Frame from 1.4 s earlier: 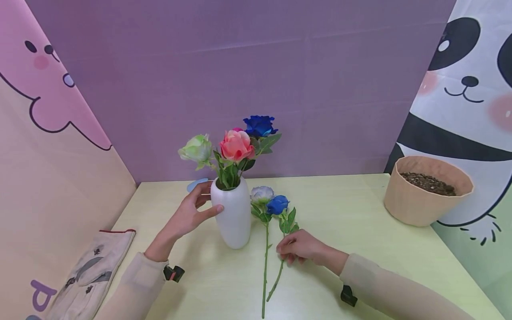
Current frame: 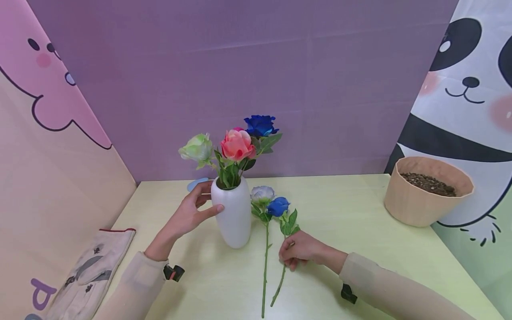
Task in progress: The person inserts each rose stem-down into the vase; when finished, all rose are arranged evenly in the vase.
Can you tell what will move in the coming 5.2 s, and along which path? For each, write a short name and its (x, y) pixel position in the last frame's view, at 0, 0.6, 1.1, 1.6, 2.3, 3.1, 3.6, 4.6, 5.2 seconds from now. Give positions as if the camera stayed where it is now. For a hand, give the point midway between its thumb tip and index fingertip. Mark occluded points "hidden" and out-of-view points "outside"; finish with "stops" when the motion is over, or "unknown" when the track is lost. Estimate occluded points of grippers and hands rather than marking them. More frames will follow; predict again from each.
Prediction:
blue rose: (278, 207) (278, 209) (306, 208) (318, 213) (318, 212) (313, 205) (295, 199) (295, 196) (298, 180)
right hand: (289, 254) (291, 258) (293, 252) (299, 243) (302, 233) (301, 229) (301, 230) (301, 220) (303, 205)

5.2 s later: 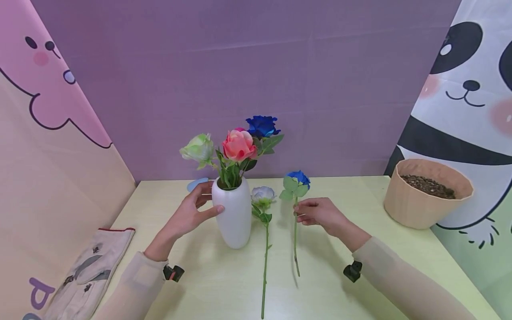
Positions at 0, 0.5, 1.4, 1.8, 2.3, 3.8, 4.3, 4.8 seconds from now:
blue rose: (298, 180) (312, 169) (336, 154) (340, 149) (348, 148) (306, 146) (298, 140) (297, 139)
right hand: (303, 206) (305, 195) (308, 170) (309, 161) (313, 153) (274, 165) (271, 163) (268, 161)

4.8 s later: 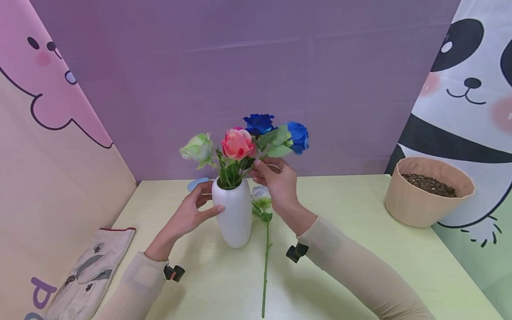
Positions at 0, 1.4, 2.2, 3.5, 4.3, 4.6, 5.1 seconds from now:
blue rose: (297, 138) (267, 123) (242, 127) (266, 133) stops
right hand: (268, 160) (259, 164) (252, 172) (270, 196) (275, 215) (277, 221) (277, 227)

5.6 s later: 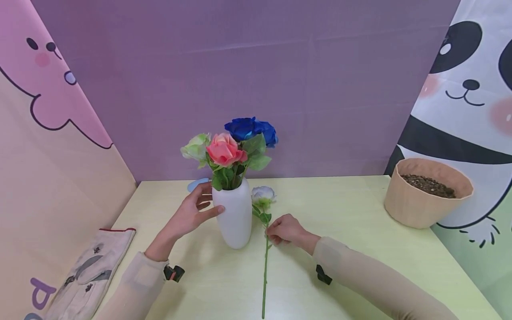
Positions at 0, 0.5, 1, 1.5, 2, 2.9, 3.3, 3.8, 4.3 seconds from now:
white rose: (263, 196) (261, 195) (262, 194) (260, 193) (268, 183) (291, 158) (316, 148) (338, 139) (356, 132)
right hand: (277, 231) (277, 228) (275, 229) (276, 227) (278, 216) (292, 192) (303, 182) (313, 171) (322, 160)

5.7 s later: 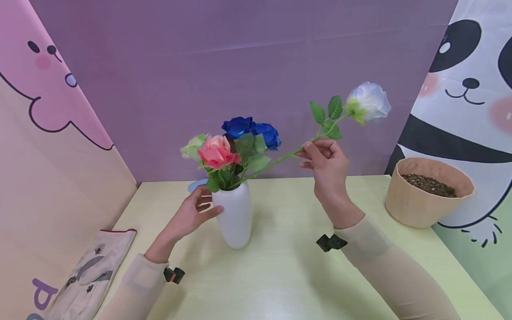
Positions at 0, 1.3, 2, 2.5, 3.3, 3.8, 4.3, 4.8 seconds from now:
white rose: (367, 102) (334, 102) (322, 103) (304, 107) (273, 109) (274, 111) (279, 117) (263, 109)
right hand: (315, 145) (292, 147) (283, 153) (271, 161) (258, 167) (254, 168) stops

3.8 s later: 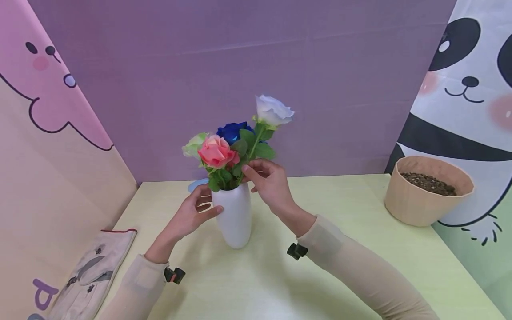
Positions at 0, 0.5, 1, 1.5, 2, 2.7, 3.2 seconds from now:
white rose: (274, 111) (278, 117) (262, 109) (257, 108) (255, 108) (252, 122) (253, 129)
right hand: (254, 168) (253, 169) (251, 169) (252, 169) (252, 170) (251, 178) (251, 183)

